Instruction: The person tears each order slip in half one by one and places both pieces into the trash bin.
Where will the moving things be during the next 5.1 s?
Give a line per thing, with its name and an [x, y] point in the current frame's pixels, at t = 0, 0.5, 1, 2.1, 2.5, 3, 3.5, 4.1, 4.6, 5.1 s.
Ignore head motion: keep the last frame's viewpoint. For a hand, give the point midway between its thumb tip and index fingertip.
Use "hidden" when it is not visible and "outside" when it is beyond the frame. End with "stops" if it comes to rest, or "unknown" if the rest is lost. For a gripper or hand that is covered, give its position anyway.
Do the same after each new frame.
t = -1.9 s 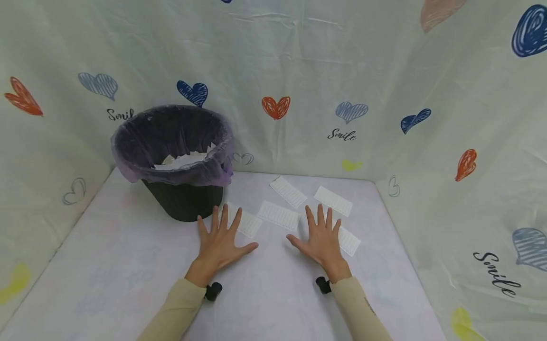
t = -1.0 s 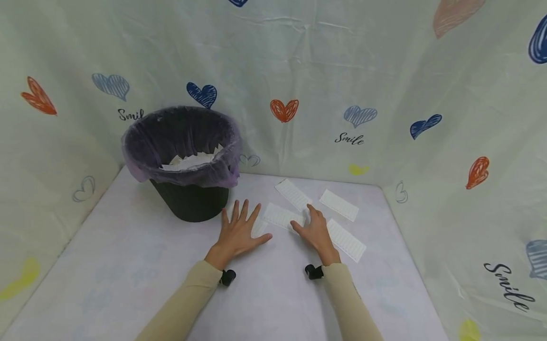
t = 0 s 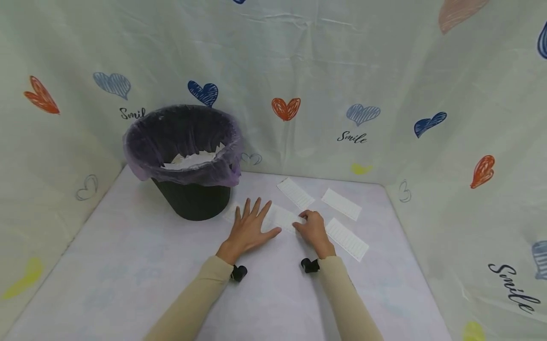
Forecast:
white lined order slip: [285, 219] [292, 226] [298, 230] [277, 247] [274, 249] [271, 251] [268, 252] [266, 254] stops
left hand: [273, 216] [284, 216] [293, 216] [272, 239] [270, 241] [267, 241] [263, 242] stops
right hand: [295, 222] [302, 225] [304, 224] [279, 234] [273, 240] [272, 241] [268, 243] stops

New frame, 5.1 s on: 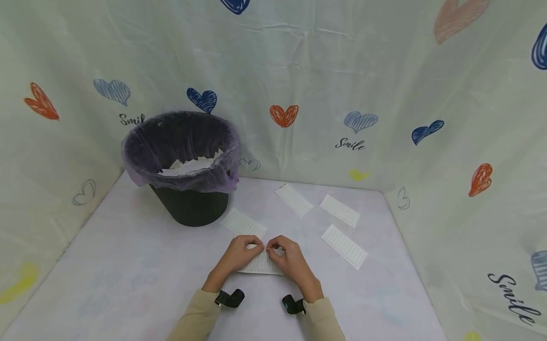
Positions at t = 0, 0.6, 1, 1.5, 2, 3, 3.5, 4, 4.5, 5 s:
white lined order slip: [262, 262] [261, 262] [262, 260] [261, 256] [261, 257] [261, 252] stops
left hand: [260, 250] [259, 249] [259, 248] [255, 246] [247, 246] [241, 246] stops
right hand: [264, 251] [263, 251] [266, 250] [274, 249] [279, 250] [281, 250] stops

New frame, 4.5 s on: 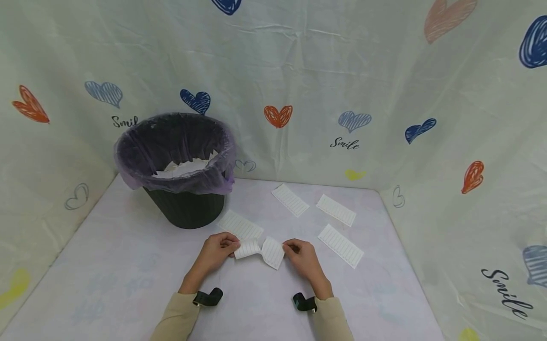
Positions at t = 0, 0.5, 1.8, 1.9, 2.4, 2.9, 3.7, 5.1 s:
white lined order slip: [260, 250] [260, 250] [259, 240] [258, 240] [259, 235] [260, 236] [259, 236] [257, 240]
left hand: [235, 246] [235, 246] [237, 231] stops
right hand: [280, 249] [281, 249] [277, 237] [277, 235] stops

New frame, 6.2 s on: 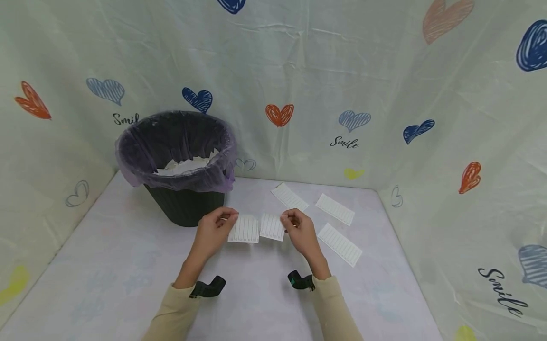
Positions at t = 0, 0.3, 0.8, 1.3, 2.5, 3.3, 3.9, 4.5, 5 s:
white lined order slip: [256, 228] [257, 225] [256, 217] [251, 209] [226, 184] [207, 168] [189, 144] [183, 142] [179, 145]
left hand: [233, 216] [234, 214] [230, 209] [223, 200] [197, 169] [174, 149] [153, 130] stops
right hand: [277, 218] [278, 214] [277, 203] [273, 196] [251, 177] [235, 156] [218, 126] [209, 120] [200, 125]

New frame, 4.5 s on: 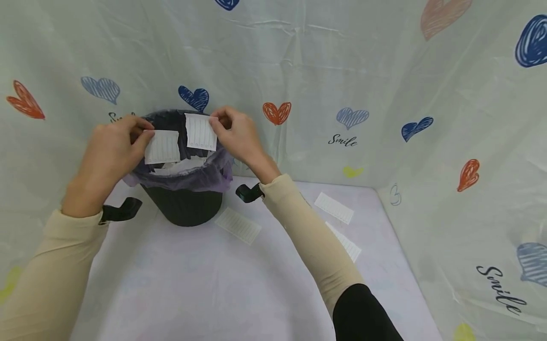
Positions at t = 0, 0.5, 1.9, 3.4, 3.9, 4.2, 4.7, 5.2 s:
white lined order slip: [238, 226] [238, 226] [238, 226] [238, 226] [238, 226] [237, 224] [238, 233] [245, 240]
left hand: [143, 131] [146, 132] [180, 144] [225, 219] [226, 223] [226, 225] [226, 226] [233, 229]
right hand: [205, 119] [196, 124] [212, 134] [249, 215] [247, 221] [246, 225] [247, 233] [254, 237]

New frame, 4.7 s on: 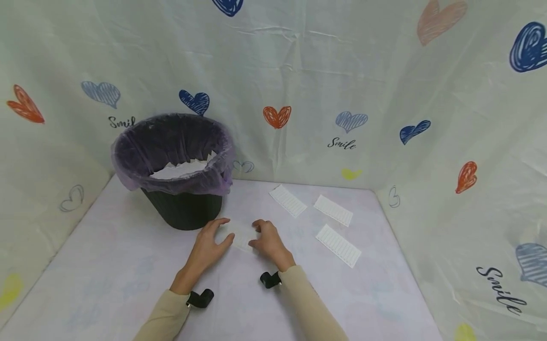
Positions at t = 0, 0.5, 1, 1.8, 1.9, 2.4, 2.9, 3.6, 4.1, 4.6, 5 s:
white lined order slip: [240, 236] [247, 243] [253, 247] [256, 252] [257, 253] [257, 256] [256, 258] [255, 260] [253, 255] [255, 250] [254, 248]
left hand: [227, 230] [233, 232] [244, 233] [250, 243] [250, 244] [252, 245] [250, 247] [250, 248] [247, 245] [239, 240] [234, 240]
right hand: [247, 236] [255, 240] [256, 240] [259, 243] [258, 244] [256, 246] [256, 248] [255, 250] [260, 245] [269, 240] [271, 241]

